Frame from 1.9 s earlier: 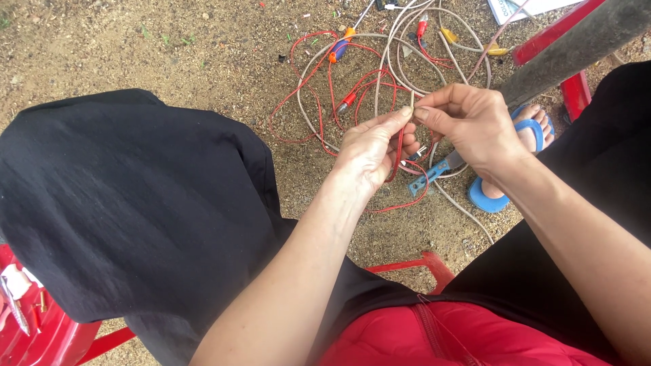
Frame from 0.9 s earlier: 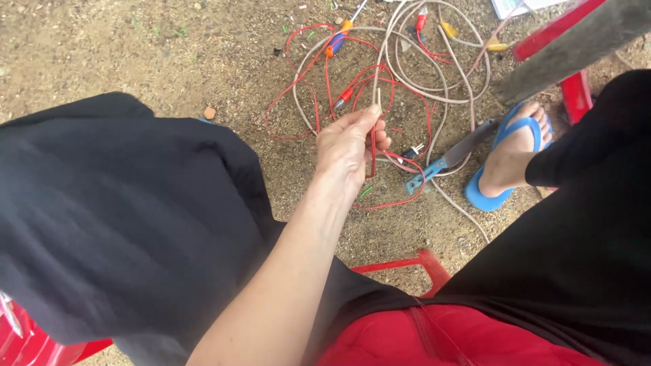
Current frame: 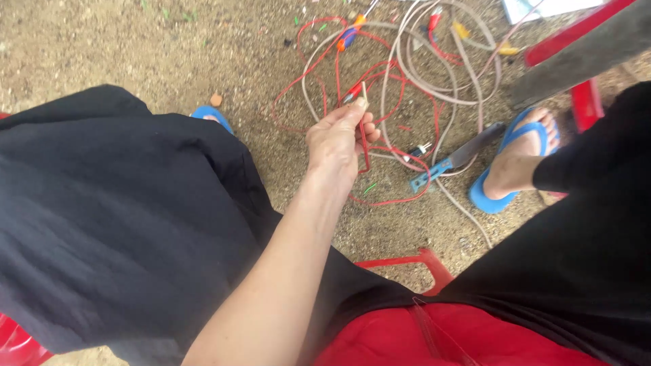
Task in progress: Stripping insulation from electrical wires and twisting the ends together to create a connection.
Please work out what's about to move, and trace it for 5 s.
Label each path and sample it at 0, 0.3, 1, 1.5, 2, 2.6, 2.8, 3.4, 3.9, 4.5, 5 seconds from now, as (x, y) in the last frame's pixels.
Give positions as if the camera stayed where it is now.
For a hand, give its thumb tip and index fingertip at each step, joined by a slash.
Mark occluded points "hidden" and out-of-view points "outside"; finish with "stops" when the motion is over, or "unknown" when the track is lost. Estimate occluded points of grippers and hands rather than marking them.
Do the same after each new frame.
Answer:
red wire with pale stick tip: (363, 139) (365, 151) (374, 103) (376, 102) (381, 105) (382, 102) (381, 101) (382, 100) (384, 100) (392, 97) (403, 112)
left hand: (365, 100)/(365, 106) (367, 116)/(364, 120) (370, 104)/(373, 114) (375, 104)/(376, 114) (378, 109)/(379, 116) (379, 107)/(380, 114) (380, 106)/(381, 115) (380, 105)/(381, 114) (380, 105)/(384, 114) (389, 103)/(391, 111) (401, 114)/(398, 119)

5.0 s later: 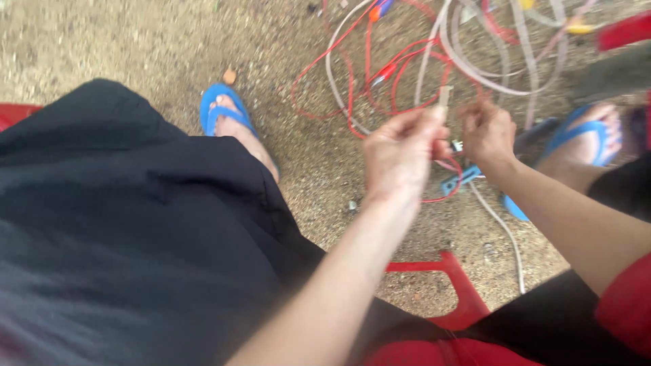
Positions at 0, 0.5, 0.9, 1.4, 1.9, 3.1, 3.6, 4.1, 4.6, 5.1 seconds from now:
red wire with pale stick tip: (444, 106) (413, 160) (409, 161) (423, 159) (425, 157) (426, 162) (423, 161) (439, 153) (465, 156) (420, 149)
left hand: (441, 108)/(436, 112) (422, 125)/(420, 124) (420, 123)/(419, 121) (436, 121)/(432, 121) (437, 118)/(433, 121) (443, 123)/(437, 123) (432, 123)/(428, 128) (453, 117)/(450, 116) (485, 117)/(480, 118) (434, 110)/(435, 108)
right hand: (468, 121)/(456, 116) (585, 334)/(586, 340) (585, 336)/(606, 363) (538, 118)/(515, 120) (518, 113)/(495, 113) (547, 93)/(521, 62) unknown

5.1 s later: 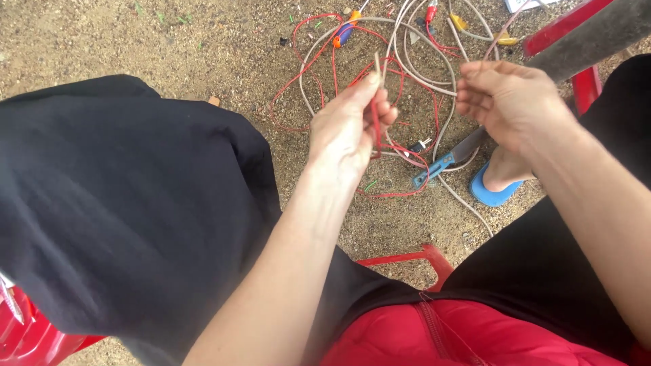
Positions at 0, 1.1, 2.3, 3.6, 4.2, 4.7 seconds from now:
red wire with pale stick tip: (375, 118) (362, 158) (365, 143) (373, 133) (387, 136) (384, 135)
left hand: (380, 82)/(382, 84) (361, 162)/(363, 166) (362, 147)/(367, 154) (370, 98)/(371, 105) (385, 100)/(385, 108) (385, 98)/(385, 106)
right hand: (465, 77)/(461, 75) (368, 175)/(366, 172) (357, 167)/(359, 168) (424, 99)/(416, 97) (430, 86)/(417, 84) (441, 70)/(428, 66)

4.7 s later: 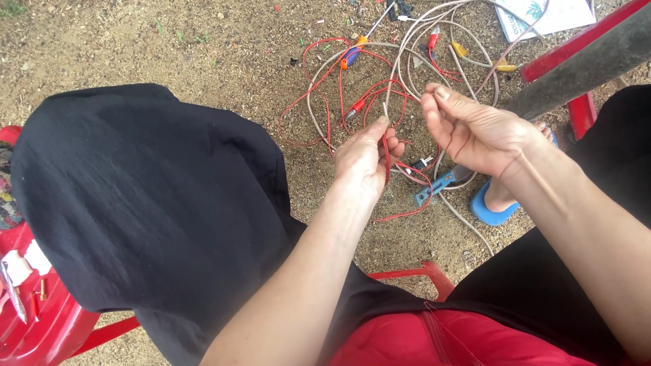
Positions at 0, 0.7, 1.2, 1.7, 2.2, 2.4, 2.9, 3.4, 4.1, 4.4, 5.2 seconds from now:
red wire with pale stick tip: (386, 151) (408, 143) (408, 140) (406, 140) (402, 142) (401, 143) (400, 146) stops
left hand: (387, 116)/(387, 124) (415, 112)/(419, 112) (411, 104)/(418, 109) (410, 104)/(414, 111) (408, 109)/(408, 114) (407, 108)/(405, 113) (407, 111)/(405, 116) (409, 111)/(408, 117) (408, 113)/(406, 121) (408, 112)/(406, 120) (410, 118)/(405, 123)
right hand: (440, 92)/(427, 88) (431, 99)/(427, 94) (425, 98)/(420, 101) (420, 98)/(416, 104) (416, 104)/(413, 109) (416, 106)/(413, 110) (411, 109)/(414, 110) (413, 109)/(411, 108) (411, 110)/(411, 112) (409, 113)/(409, 113) (419, 125)/(432, 94)

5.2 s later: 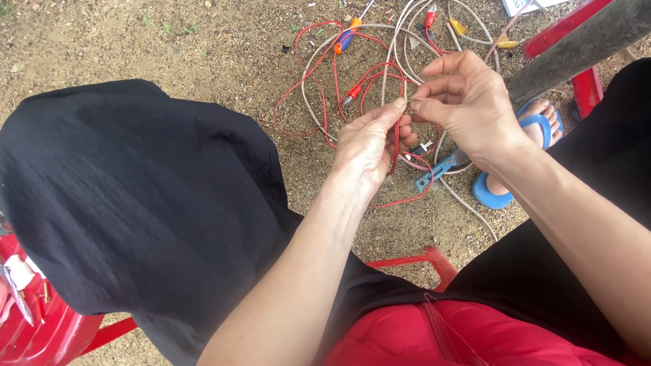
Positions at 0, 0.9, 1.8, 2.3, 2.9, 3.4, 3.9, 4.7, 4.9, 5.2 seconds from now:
right hand: (414, 109)/(426, 75) (413, 106)/(433, 61) (414, 102)/(428, 67) (413, 107)/(434, 54) (415, 104)/(424, 72) (410, 101)/(412, 96) (413, 95)/(413, 97) stops

